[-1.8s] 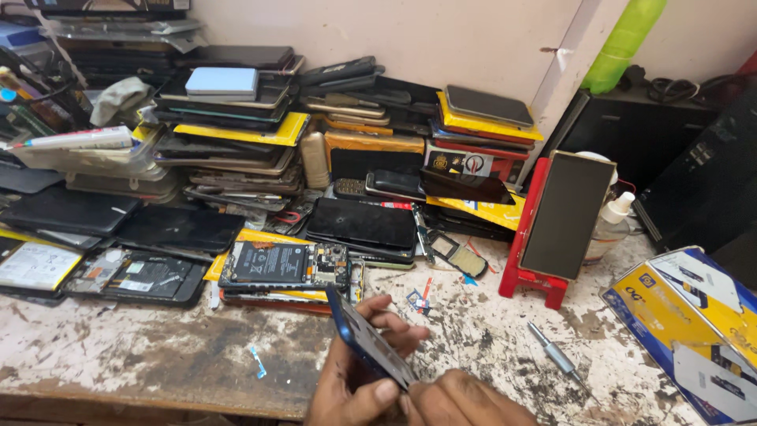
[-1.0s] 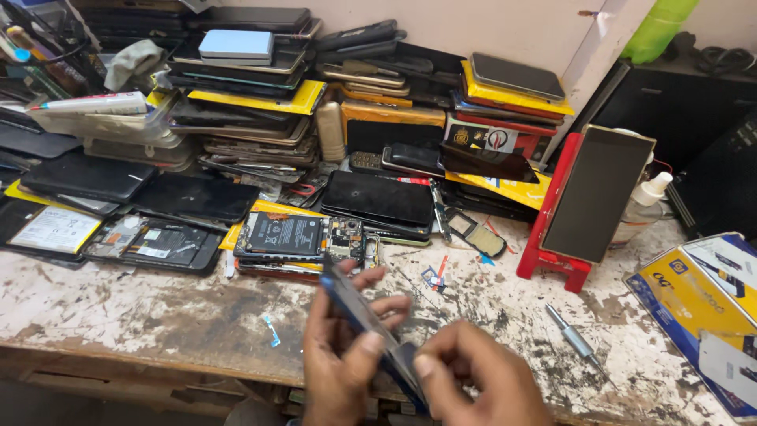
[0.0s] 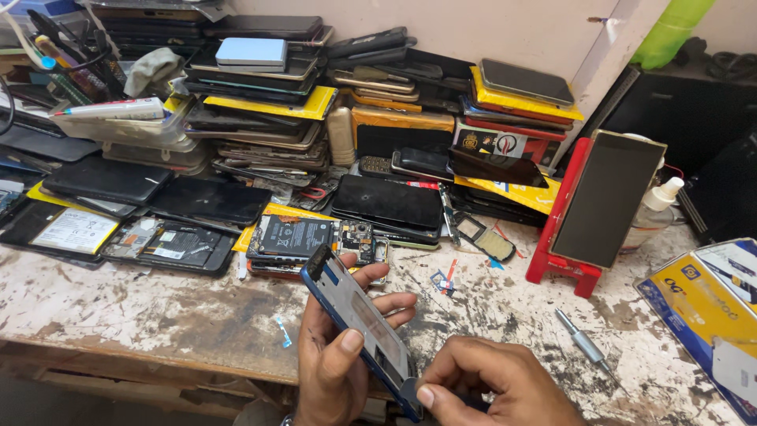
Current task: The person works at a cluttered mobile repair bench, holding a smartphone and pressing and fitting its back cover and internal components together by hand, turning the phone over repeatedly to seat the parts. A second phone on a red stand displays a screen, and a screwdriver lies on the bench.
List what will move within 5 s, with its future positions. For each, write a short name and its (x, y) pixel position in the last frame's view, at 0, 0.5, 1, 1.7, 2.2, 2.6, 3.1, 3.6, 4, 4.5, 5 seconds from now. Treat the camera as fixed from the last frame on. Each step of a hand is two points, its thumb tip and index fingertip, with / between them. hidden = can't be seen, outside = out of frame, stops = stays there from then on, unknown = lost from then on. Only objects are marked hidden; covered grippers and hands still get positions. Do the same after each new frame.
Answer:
blue smartphone body with exposed grey inner plate: (362, 330) (370, 333) (371, 328) (390, 333) (394, 340) (397, 344) (389, 332) (381, 336) (362, 324) (382, 333) (424, 371)
thin flat metal pry blade: (410, 391) hidden hidden (408, 339) (403, 342) (407, 355) (426, 333) (441, 316) (451, 304) (456, 306) (444, 329)
left hand: (355, 331)/(349, 255) (377, 346)/(350, 267) (401, 357)/(340, 270) (428, 380)/(380, 275) (403, 340)/(393, 276) (396, 340)/(399, 282) (406, 345)/(383, 279) (373, 348)/(385, 276) (318, 335)/(375, 278) (336, 343)/(420, 311) (397, 365)/(449, 350)
right hand: (427, 396)/(431, 393) (425, 405)/(446, 399) (433, 391)/(445, 382) (426, 345)/(428, 343) (416, 348)/(424, 345) (417, 359)/(432, 358) (398, 362)/(421, 370) (423, 340)/(431, 342) (459, 312)/(462, 307) (472, 316)/(471, 309) (456, 340)/(453, 324)

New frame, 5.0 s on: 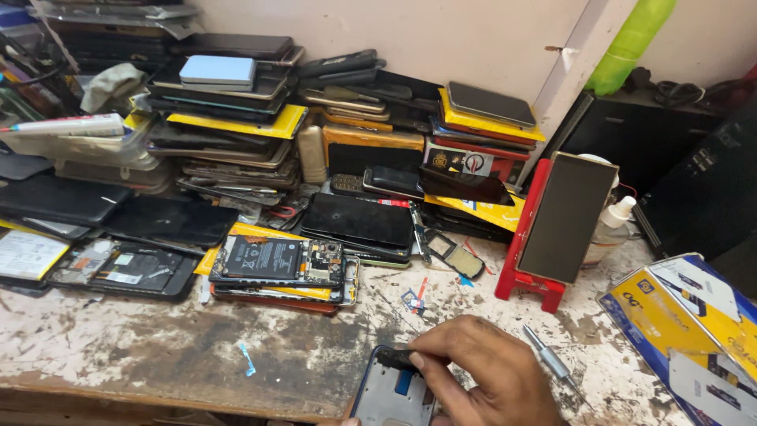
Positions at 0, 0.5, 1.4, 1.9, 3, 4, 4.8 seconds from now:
blue smartphone body with exposed grey inner plate: (392, 395) (390, 392) outside (399, 425) (383, 382) (388, 374) (385, 419)
thin flat metal pry blade: (408, 354) (404, 366) (396, 389) (409, 365) (430, 352) (421, 334) hidden
left hand: (363, 390)/(418, 371) (387, 393)/(420, 370) (412, 414)/(433, 386) (410, 417)/(430, 391) (378, 383)/(380, 368) (382, 376)/(387, 363) (354, 397)/(359, 400)
right hand: (420, 364)/(417, 348) (409, 360)/(411, 348) (408, 397)/(416, 391) (426, 376)/(425, 372) (439, 359)/(439, 357) (423, 337)/(433, 357) (425, 403)/(441, 411)

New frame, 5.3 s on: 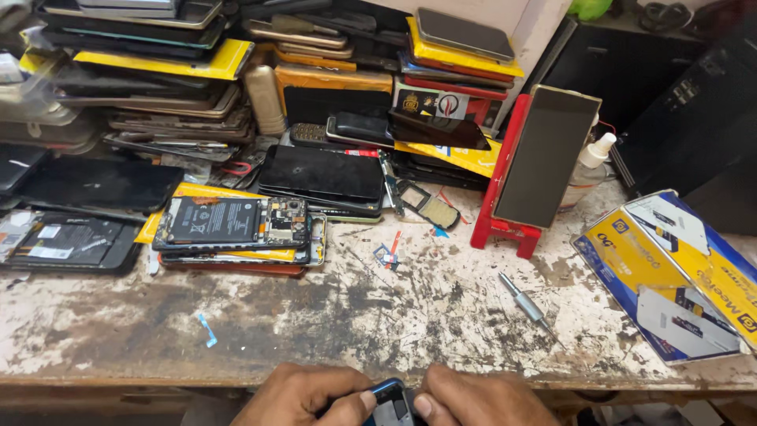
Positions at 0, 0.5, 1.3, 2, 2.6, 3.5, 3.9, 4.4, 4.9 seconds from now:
blue smartphone body with exposed grey inner plate: (389, 408) (389, 398) (428, 277) (437, 286) (438, 287) (425, 302) (415, 294) (404, 284) (393, 290)
thin flat metal pry blade: hidden hidden hidden hidden hidden hidden (459, 224) (448, 223) (437, 223)
left hand: (361, 398)/(367, 401) (363, 385)/(362, 391) (407, 232)/(404, 233) (422, 249)/(413, 248) (435, 249)/(414, 245) (449, 258)/(418, 243) (437, 248)/(413, 233) (429, 244)/(403, 230) (423, 250)/(402, 234)
right hand: (421, 399)/(437, 398) (421, 391)/(439, 401) (451, 249)/(456, 261) (466, 252)/(476, 278) (497, 263)/(493, 239) (489, 256)/(485, 226) (477, 234)/(475, 214) (463, 241)/(452, 214) (448, 227)/(447, 219)

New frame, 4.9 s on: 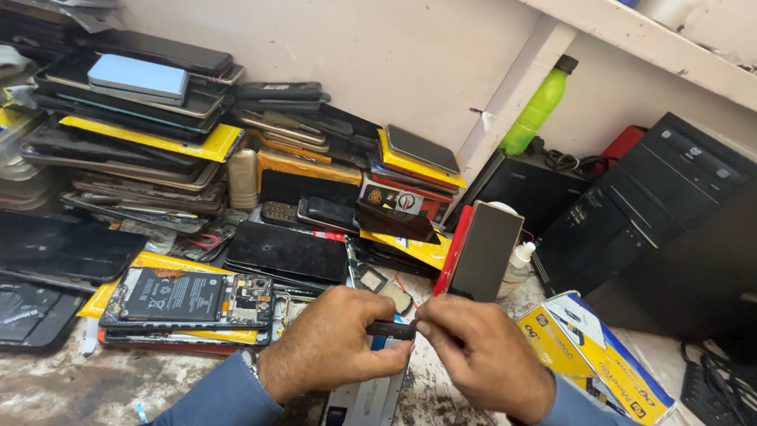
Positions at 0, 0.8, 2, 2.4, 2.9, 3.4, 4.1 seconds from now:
blue smartphone body with exposed grey inner plate: (375, 388) (369, 394) (392, 391) (392, 374) (372, 365) (361, 347) (350, 344)
thin flat metal pry blade: (414, 324) hidden hidden hidden hidden (460, 394) (460, 394)
left hand: (404, 351)/(383, 332) (405, 360)/(383, 333) (431, 402)/(392, 301) (406, 415)/(363, 291) (384, 362)/(333, 289) (370, 341)/(316, 289) (369, 348)/(311, 289)
right hand: (425, 330)/(423, 322) (420, 351)/(413, 330) (428, 348)/(431, 341) (452, 311)/(450, 312) (410, 376)/(409, 366) (423, 406)/(411, 377) (420, 391)/(415, 368)

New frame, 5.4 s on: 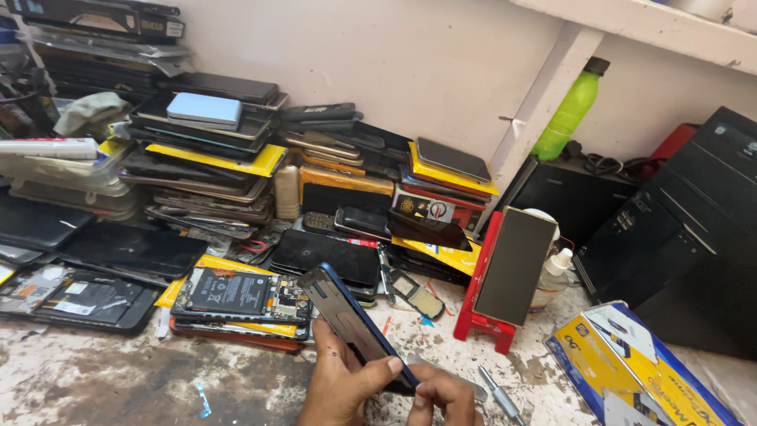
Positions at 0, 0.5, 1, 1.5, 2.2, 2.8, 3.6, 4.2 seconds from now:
left hand: (389, 365)/(343, 291) (393, 365)/(347, 289) (397, 359)/(352, 304) (394, 343)/(353, 296) (398, 354)/(353, 303) (400, 354)/(355, 308) (394, 369)/(358, 308) (372, 375)/(354, 325)
right hand: (423, 383)/(430, 383) (426, 389)/(433, 368) (426, 386)/(426, 382) (415, 395)/(416, 369) (431, 376)/(427, 345) (430, 380)/(428, 372) (425, 386)/(435, 391) (415, 397)/(431, 387)

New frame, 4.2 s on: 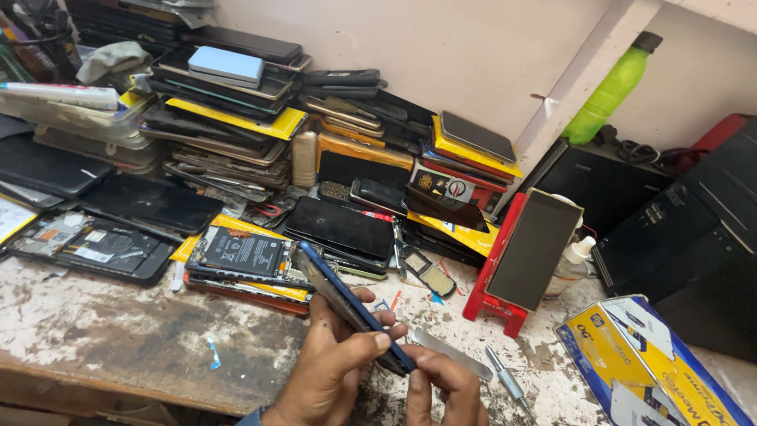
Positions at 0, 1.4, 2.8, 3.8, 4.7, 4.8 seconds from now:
blue smartphone body with exposed grey inner plate: (354, 306) (342, 314) (372, 309) (358, 297) (388, 296) (389, 296)
left hand: (376, 341)/(361, 293) (362, 333)/(343, 300) (423, 348)/(356, 279) (391, 330)/(359, 276) (396, 340)/(358, 259) (394, 341)/(360, 260)
right hand: (417, 369)/(433, 360) (412, 365)/(427, 358) (408, 287)/(399, 250) (411, 308)/(402, 277) (445, 284)/(429, 259) (444, 288)/(427, 260)

